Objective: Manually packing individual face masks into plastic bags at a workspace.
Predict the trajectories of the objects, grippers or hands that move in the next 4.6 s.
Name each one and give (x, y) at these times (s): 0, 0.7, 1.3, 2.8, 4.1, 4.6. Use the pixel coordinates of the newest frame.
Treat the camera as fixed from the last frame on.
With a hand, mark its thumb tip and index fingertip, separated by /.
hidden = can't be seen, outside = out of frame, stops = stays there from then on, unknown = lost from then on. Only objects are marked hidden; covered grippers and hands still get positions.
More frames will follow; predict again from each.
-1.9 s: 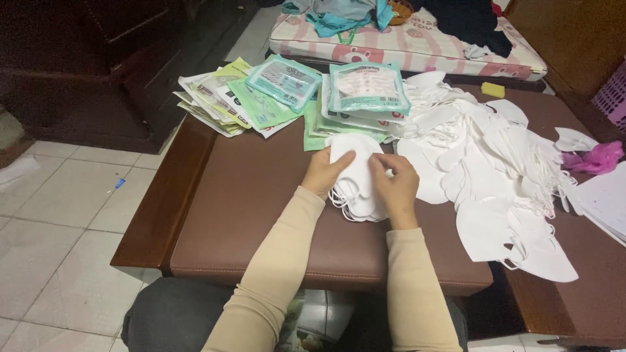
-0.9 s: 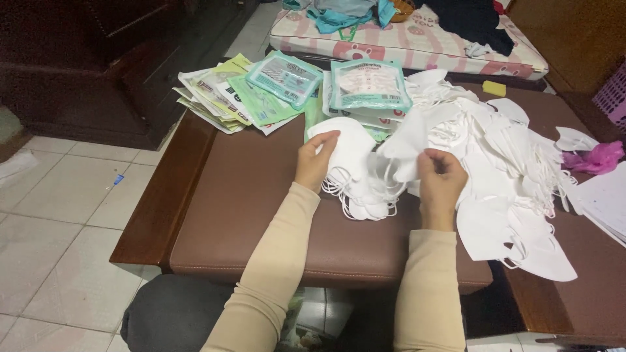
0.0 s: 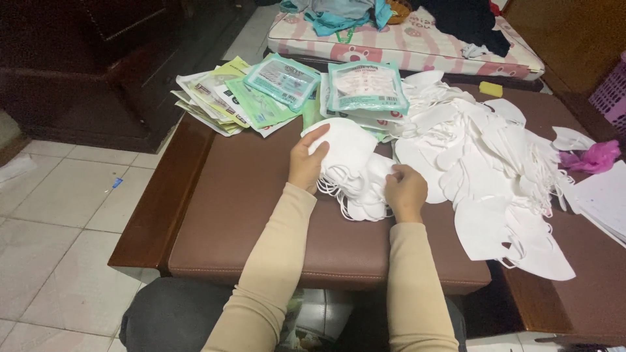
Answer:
stack of white face masks: (344, 150) (354, 164) (334, 145) (331, 142) (328, 141) (337, 152)
white face mask: hidden hidden hidden hidden (366, 182) (378, 157)
left hand: (327, 143)/(326, 126) (346, 149)/(319, 114) (316, 139)/(311, 124) (314, 137)/(284, 110) (307, 137)/(306, 127) (328, 133)/(328, 132)
right hand: (392, 178)/(396, 168) (389, 158)/(390, 148) (392, 176)/(399, 161) (373, 178)/(381, 166) (369, 181)/(380, 171) (392, 155)/(403, 147)

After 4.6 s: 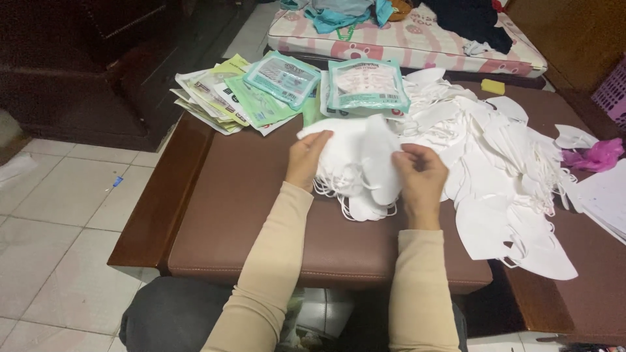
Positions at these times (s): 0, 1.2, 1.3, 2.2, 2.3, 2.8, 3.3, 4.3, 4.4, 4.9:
stack of white face masks: (338, 152) (337, 149) (337, 148) (353, 158) (348, 151) (331, 141) (360, 165) (344, 151) (344, 150) (356, 161)
white face mask: (379, 156) (344, 149) (343, 148) hidden hidden hidden hidden hidden hidden hidden
white face mask: hidden (376, 183) (377, 178) (359, 156) (350, 148) (334, 139) hidden hidden hidden hidden
white face mask: hidden hidden hidden hidden hidden (376, 175) (365, 162) (348, 149) (348, 148) hidden
left hand: (329, 132)/(329, 131) (320, 141)/(322, 130) (322, 141)/(324, 131) (348, 147)/(343, 141) (337, 143)/(326, 125) (315, 137)/(314, 128) (358, 148)/(353, 147) (334, 138)/(329, 135) (332, 137)/(327, 135) (341, 147)/(337, 129)
right hand: (394, 154)/(404, 146) (391, 176)/(395, 168) (403, 165)/(403, 163) (389, 154)/(394, 152) (393, 155)/(401, 150) (391, 163)/(398, 160) (382, 156)/(394, 155) (389, 175)/(399, 165) (393, 172)/(396, 168) (390, 156)/(405, 142)

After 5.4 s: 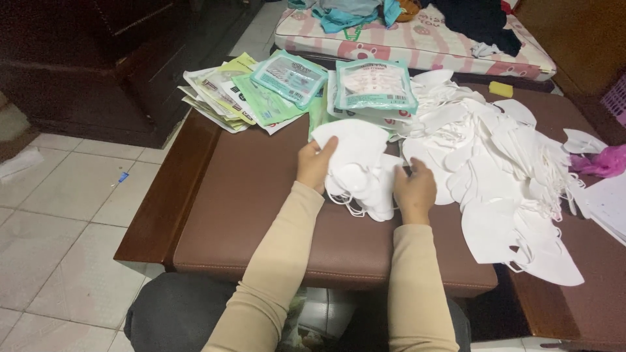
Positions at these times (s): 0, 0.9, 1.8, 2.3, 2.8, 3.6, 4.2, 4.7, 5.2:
stack of white face masks: (351, 154) (364, 164) (352, 157) (335, 136) (340, 139) (366, 164) (367, 162) (345, 144) (370, 162)
white face mask: hidden hidden (387, 145) (337, 128) (342, 131) hidden hidden hidden hidden
left hand: (338, 137)/(334, 139) (358, 145)/(353, 147) (344, 135)/(340, 141) (317, 123)/(315, 130) (323, 126)/(318, 130) (358, 145)/(353, 146) (363, 144)/(355, 142) (328, 128)/(325, 131) (359, 149)/(352, 145)
right hand: (400, 166)/(413, 160) (401, 153)/(403, 155) (416, 152)/(420, 152) (381, 179)/(405, 167) (385, 178)/(396, 174) (397, 153)/(405, 151) (407, 154)/(415, 156) (373, 179)/(393, 169) (402, 158)/(425, 145)

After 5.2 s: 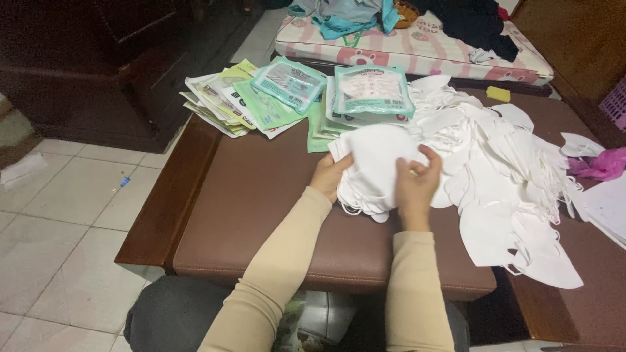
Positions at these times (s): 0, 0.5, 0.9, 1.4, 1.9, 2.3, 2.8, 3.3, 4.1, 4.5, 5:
stack of white face masks: (370, 166) (367, 165) (362, 162) (331, 136) (331, 145) (348, 160) (337, 150) (338, 150) (350, 161) (336, 154) (362, 165)
white face mask: hidden hidden hidden (369, 179) (399, 156) (351, 163) (341, 151) (342, 151) hidden hidden hidden
left hand: (359, 153)/(352, 149) (372, 156)/(351, 140) (356, 157)/(357, 143) (318, 138)/(315, 125) (322, 143)/(324, 132) (342, 148)/(331, 134) (322, 143)/(326, 133) (325, 144)/(330, 136) (339, 148)/(329, 139) (321, 147)/(329, 138) (364, 152)/(356, 147)
right hand: (401, 162)/(424, 149) (382, 167)/(414, 147) (376, 165)/(404, 149) (363, 183)/(400, 161) (425, 156)/(428, 155) (392, 160)/(403, 154) (379, 178)/(404, 164) (388, 177)/(396, 169) (396, 155)/(399, 152) (386, 171)/(393, 167) (394, 153)/(399, 152)

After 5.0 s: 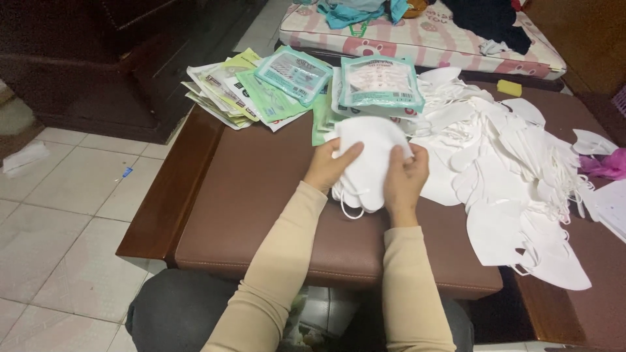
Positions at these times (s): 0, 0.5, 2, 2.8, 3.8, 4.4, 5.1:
stack of white face masks: (368, 159) (340, 148) (344, 153) (353, 157) (341, 152) (346, 155) (336, 134)
left hand: (370, 146)/(362, 141) (329, 142)/(336, 134) (339, 132)/(333, 138) (348, 137)/(340, 142) (335, 132)/(330, 138) (339, 129)/(341, 139) (321, 121)/(322, 124)
right hand: (401, 147)/(406, 146) (376, 170)/(403, 155) (385, 168)/(400, 159) (387, 149)/(383, 157) (415, 147)/(429, 135) (426, 146)/(438, 137) (410, 149)/(425, 140)

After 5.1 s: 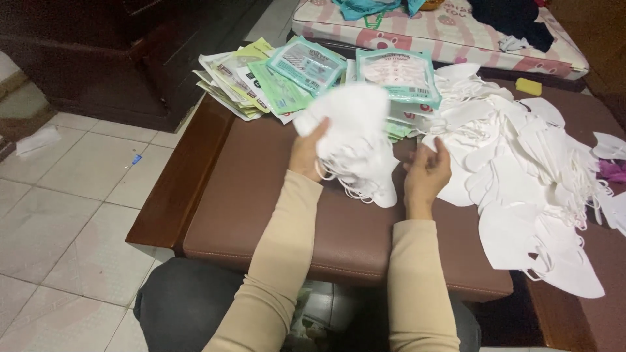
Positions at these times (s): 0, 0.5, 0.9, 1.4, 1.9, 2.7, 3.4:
stack of white face masks: (348, 129) (338, 121) (354, 147) (353, 140) (338, 132) (381, 159) (390, 162)
small bunch of white face masks: (379, 185) (379, 185) (379, 185) (376, 188) (437, 150) hidden hidden
left hand: (333, 115)/(334, 118) (318, 114)/(334, 114) (345, 126)/(337, 130) (345, 125)/(338, 126) (330, 120)/(318, 122) (372, 143)/(366, 146) (376, 148)/(376, 148)
right hand: (423, 147)/(439, 138) (388, 165)/(390, 159) (387, 147)/(398, 136) (376, 163)/(397, 155) (435, 147)/(443, 144) (425, 159)/(430, 150) (503, 187)/(509, 187)

